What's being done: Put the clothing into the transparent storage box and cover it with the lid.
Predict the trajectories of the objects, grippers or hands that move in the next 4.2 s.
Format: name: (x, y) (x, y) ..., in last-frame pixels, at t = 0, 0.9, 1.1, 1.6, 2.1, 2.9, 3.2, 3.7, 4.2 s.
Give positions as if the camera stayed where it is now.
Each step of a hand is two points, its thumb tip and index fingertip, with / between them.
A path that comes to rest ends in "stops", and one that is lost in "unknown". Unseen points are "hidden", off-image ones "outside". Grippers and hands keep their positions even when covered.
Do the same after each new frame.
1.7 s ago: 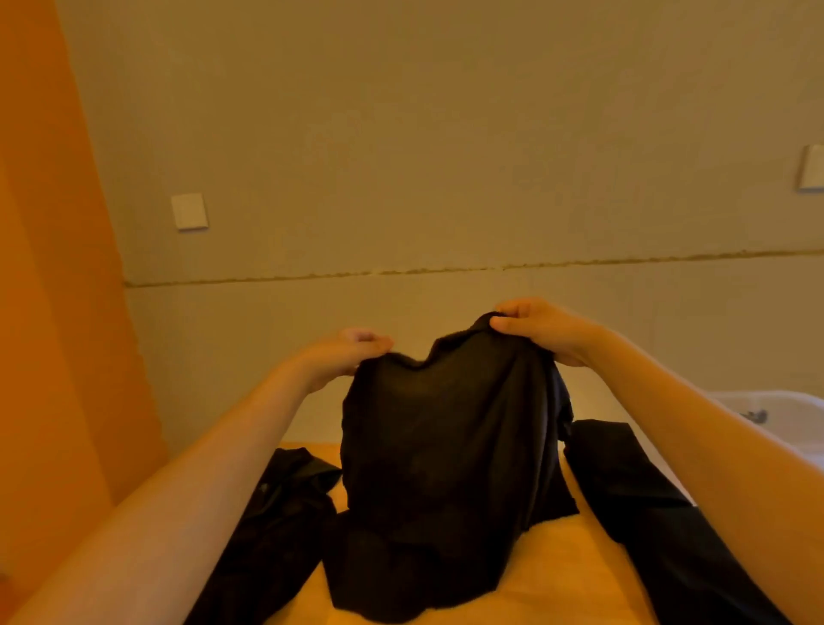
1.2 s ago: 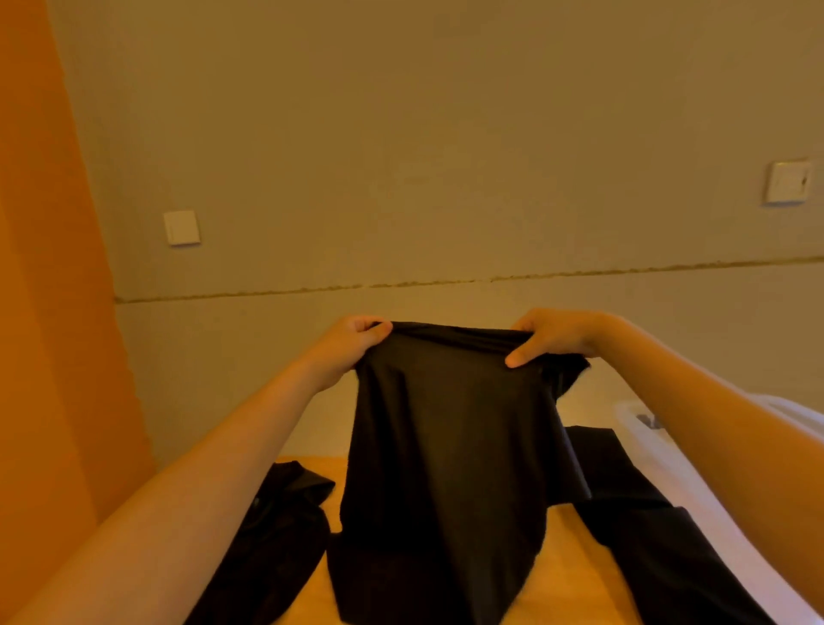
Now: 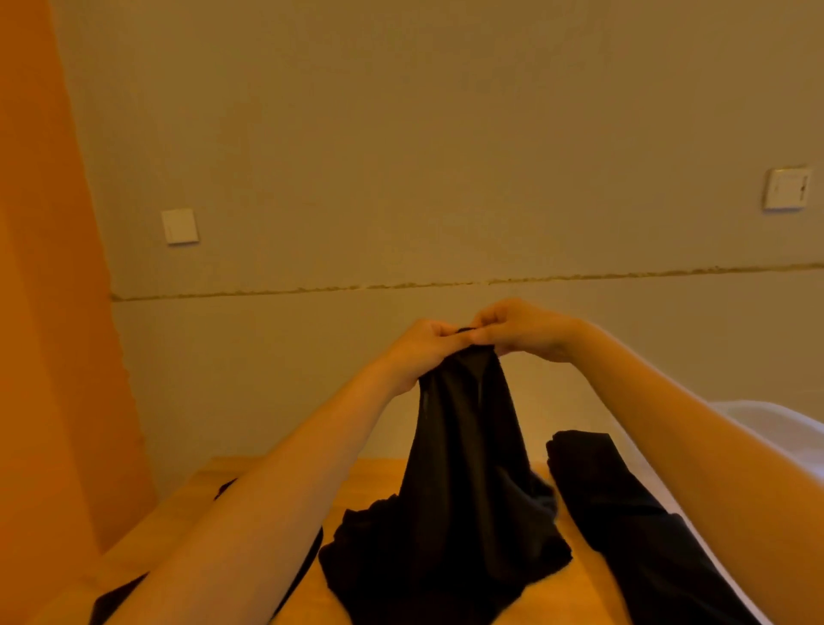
black T-shirt: (461, 503) (462, 505) (458, 512) (457, 505) (458, 489) (394, 339) (397, 323) (430, 331) (436, 341)
left hand: (482, 333)/(480, 349) (421, 428)/(414, 442) (431, 389)/(432, 401) (402, 360)/(416, 365) (454, 436)/(456, 416) (242, 177)/(254, 192) (261, 153)/(268, 167) (280, 180)/(287, 180) (306, 194)/(314, 204)
right hand: (465, 337)/(468, 345) (548, 385)/(558, 391) (501, 400)/(483, 383) (472, 391)/(457, 370) (453, 287)/(442, 300) (540, 176)/(533, 176) (553, 166)/(551, 172) (579, 177)/(574, 170) (580, 174)/(577, 180)

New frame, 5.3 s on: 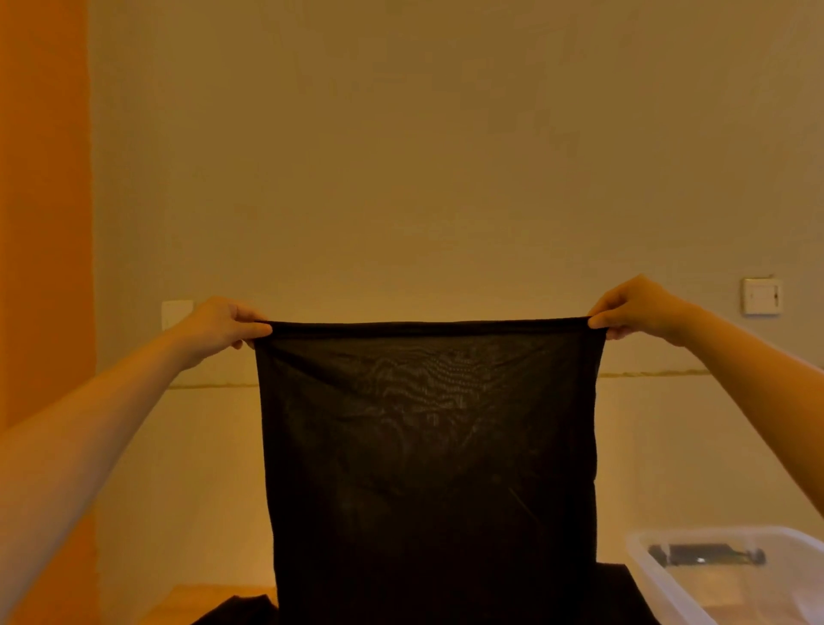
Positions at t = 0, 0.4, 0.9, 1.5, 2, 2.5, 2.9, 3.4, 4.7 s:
black T-shirt: (431, 483) (434, 484) (439, 502) (431, 457) (429, 397) (418, 383) outside outside outside
left hand: (267, 327)/(276, 329) (273, 317)/(268, 325) (267, 308)/(273, 315) (236, 280)/(240, 281) (303, 286)/(299, 295) (245, 306)/(256, 307) outside outside outside
right hand: (590, 324)/(587, 324) (593, 324)/(588, 324) (595, 299)/(586, 315) (598, 267)/(594, 268) (541, 279)/(532, 278) (590, 297)/(570, 289) outside/(605, 619) outside outside

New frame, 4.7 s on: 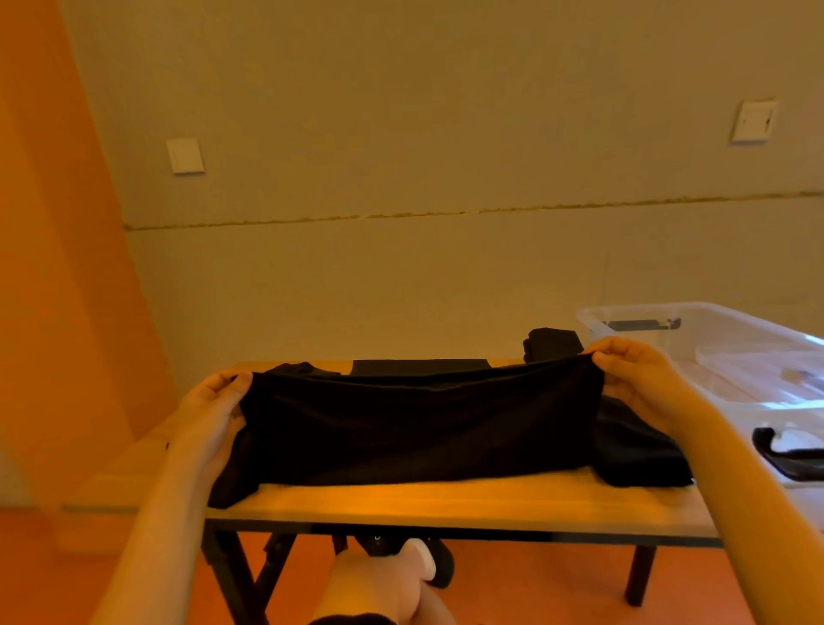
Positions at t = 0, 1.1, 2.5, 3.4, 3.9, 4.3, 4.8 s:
black T-shirt: (422, 425) (423, 400) (422, 423) (407, 418) (425, 427) stops
left hand: (252, 373)/(258, 378) (280, 337)/(288, 339) (188, 313)/(195, 321) (322, 356)/(310, 348) (269, 397)/(262, 385) (347, 371)/(343, 356) (379, 385)/(366, 373)
right hand: (603, 365)/(577, 362) (560, 338)/(545, 341) (641, 318)/(605, 314) (477, 343)/(483, 323) (423, 393)/(429, 374) (415, 393)/(421, 372) (471, 371)/(483, 359)

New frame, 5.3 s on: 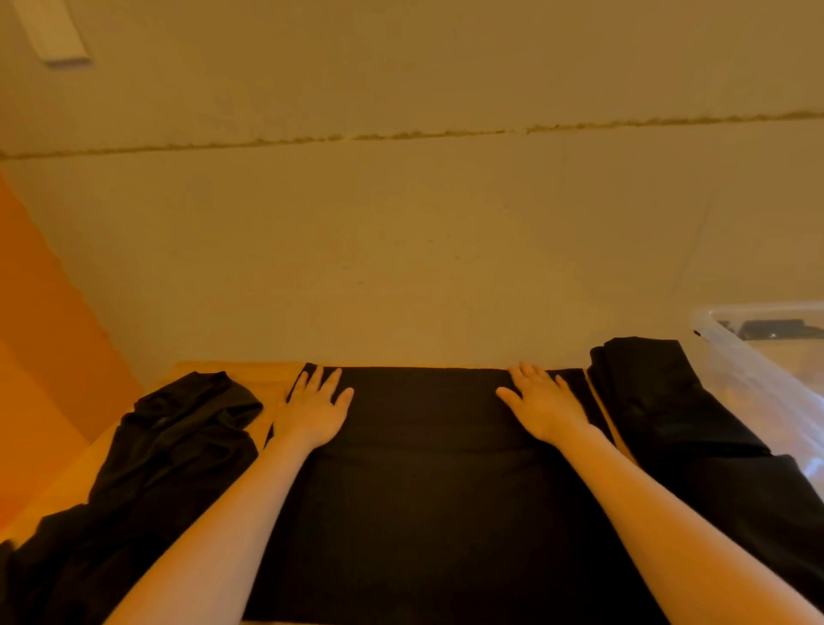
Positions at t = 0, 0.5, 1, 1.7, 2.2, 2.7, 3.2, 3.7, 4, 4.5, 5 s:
black T-shirt: (448, 490) (448, 490) (448, 490) (448, 490) (440, 508) (427, 387) (430, 400) (438, 471) (428, 490) (432, 508) (432, 508)
left hand: (348, 385)/(334, 366) (383, 496)/(372, 448) (355, 583)/(344, 514) outside/(231, 620) (70, 585)/(92, 612) outside outside (91, 226)/(136, 244) (260, 351)/(262, 375) (345, 443)/(327, 404) outside/(342, 570)
right hand: (501, 387)/(512, 362) (448, 504)/(458, 448) (456, 607)/(465, 517) outside (775, 581)/(773, 597) outside outside (723, 229)/(710, 243) (573, 337)/(568, 333) (512, 456)/(523, 409) outside/(545, 560)

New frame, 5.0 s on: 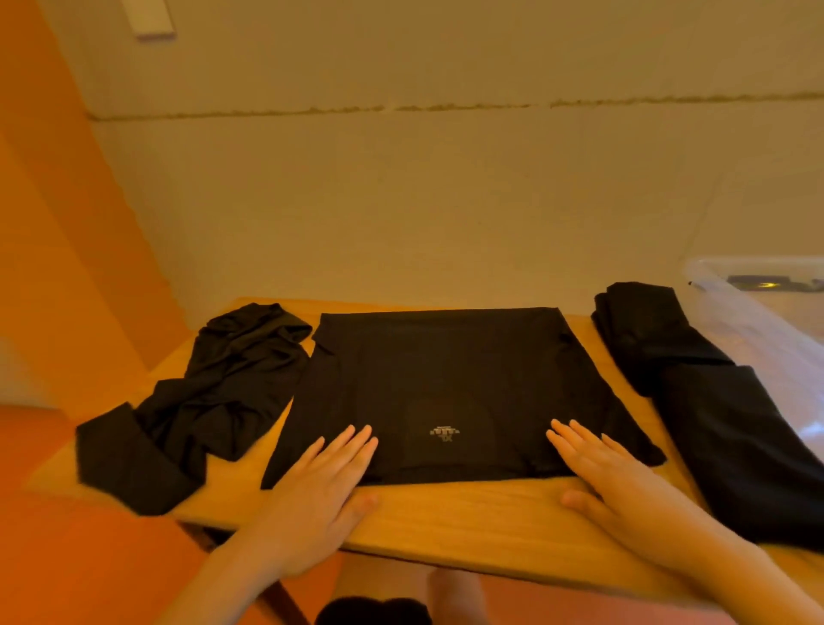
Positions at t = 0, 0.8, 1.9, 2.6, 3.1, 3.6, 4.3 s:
black T-shirt: (451, 396) (455, 458) (453, 412) (456, 416) (446, 411) (471, 405) (492, 415)
left hand: (378, 494)/(384, 423) (280, 557)/(311, 523) (335, 355)/(330, 351) (312, 341)/(312, 343) (326, 355)/(319, 336) (386, 434)/(357, 394) (427, 373)/(402, 351)
right hand: (576, 496)/(539, 425) (608, 584)/(591, 568) (561, 368)/(558, 359) (587, 353)/(585, 344) (540, 359)/(536, 336) (592, 456)/(559, 390) (571, 465)/(569, 410)

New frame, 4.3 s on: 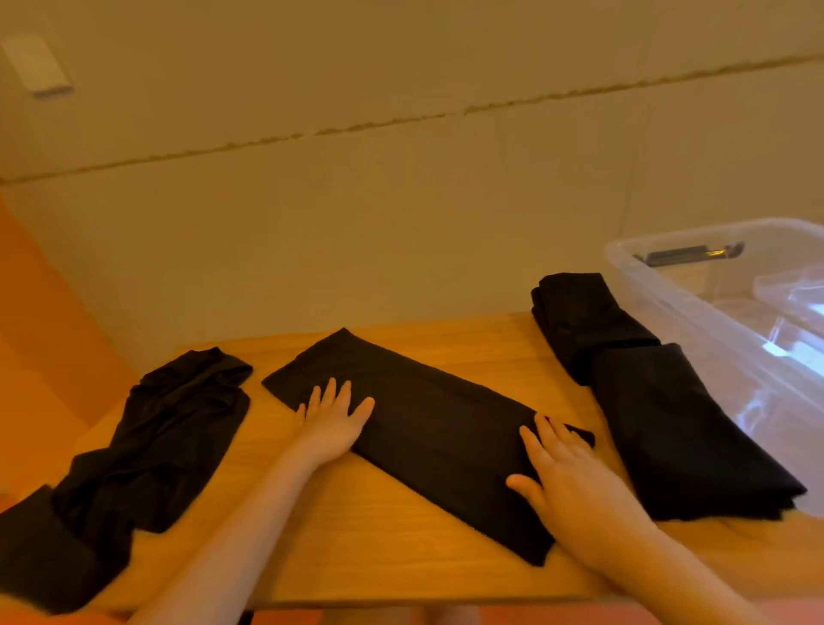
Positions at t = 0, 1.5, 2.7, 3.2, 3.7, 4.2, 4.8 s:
black T-shirt: (431, 432) (415, 450) (415, 504) (413, 435) (424, 440) (422, 439) (426, 447)
left hand: (370, 397)/(345, 377) (445, 595)/(453, 548) (337, 467)/(359, 470) (358, 335)/(368, 341) (373, 357)/(371, 354) (369, 353)/(366, 370) (412, 380)/(408, 351)
right hand: (500, 476)/(509, 413) (512, 548)/(498, 538) (490, 450)/(482, 473) (456, 325)/(453, 337) (452, 347)/(455, 350) (451, 346)/(453, 354) (405, 379)/(410, 348)

